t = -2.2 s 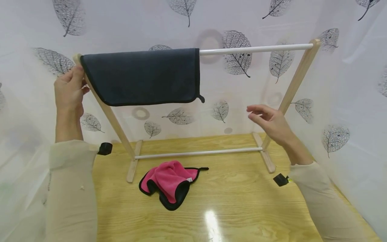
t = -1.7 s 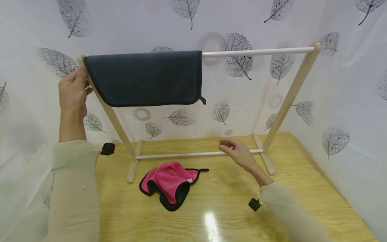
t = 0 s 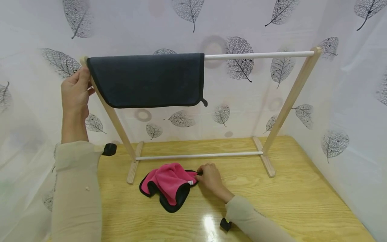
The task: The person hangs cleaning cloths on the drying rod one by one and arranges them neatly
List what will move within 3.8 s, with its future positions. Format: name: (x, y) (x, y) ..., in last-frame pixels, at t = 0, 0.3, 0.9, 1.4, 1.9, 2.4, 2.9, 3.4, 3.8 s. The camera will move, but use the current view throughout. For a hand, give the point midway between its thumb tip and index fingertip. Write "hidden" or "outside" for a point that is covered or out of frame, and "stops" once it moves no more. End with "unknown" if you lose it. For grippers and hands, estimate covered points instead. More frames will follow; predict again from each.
pink cleaning cloth with black trim: (169, 184) (170, 184) (185, 177) (209, 184) (225, 166) (239, 139) (255, 118) (263, 88) (261, 88)
right hand: (196, 176) (196, 176) (199, 160) (212, 150) (225, 132) (247, 99) (266, 60) (277, 23) (273, 28)

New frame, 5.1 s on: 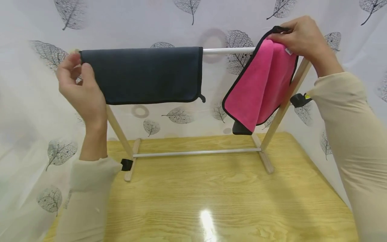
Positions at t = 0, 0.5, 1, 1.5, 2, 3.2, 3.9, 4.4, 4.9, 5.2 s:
pink cleaning cloth with black trim: (261, 84) (262, 85) (262, 85) (262, 85) (261, 85) (246, 86) (238, 78) (245, 73) (248, 69) (251, 70)
left hand: (81, 58) (164, 78) (207, 104) (222, 111) (232, 114) (203, 92) (191, 50) (197, 40) (205, 31) (210, 27)
right hand: (272, 36) (271, 37) (270, 37) (271, 36) (271, 36) (273, 36) (278, 32) (292, 28) (296, 29) (297, 31)

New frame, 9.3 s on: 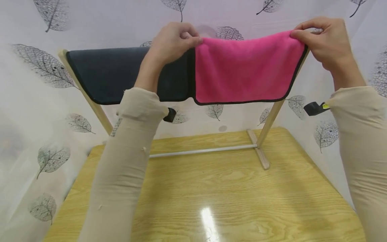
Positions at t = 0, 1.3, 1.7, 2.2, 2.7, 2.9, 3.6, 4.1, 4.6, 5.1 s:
left hand: (201, 40) (200, 43) (195, 42) (199, 45) (197, 39) (197, 40) (199, 45) (200, 49) (199, 51) (200, 55)
right hand: (293, 32) (293, 32) (295, 40) (298, 40) (299, 36) (299, 35) (295, 36) (296, 42) stops

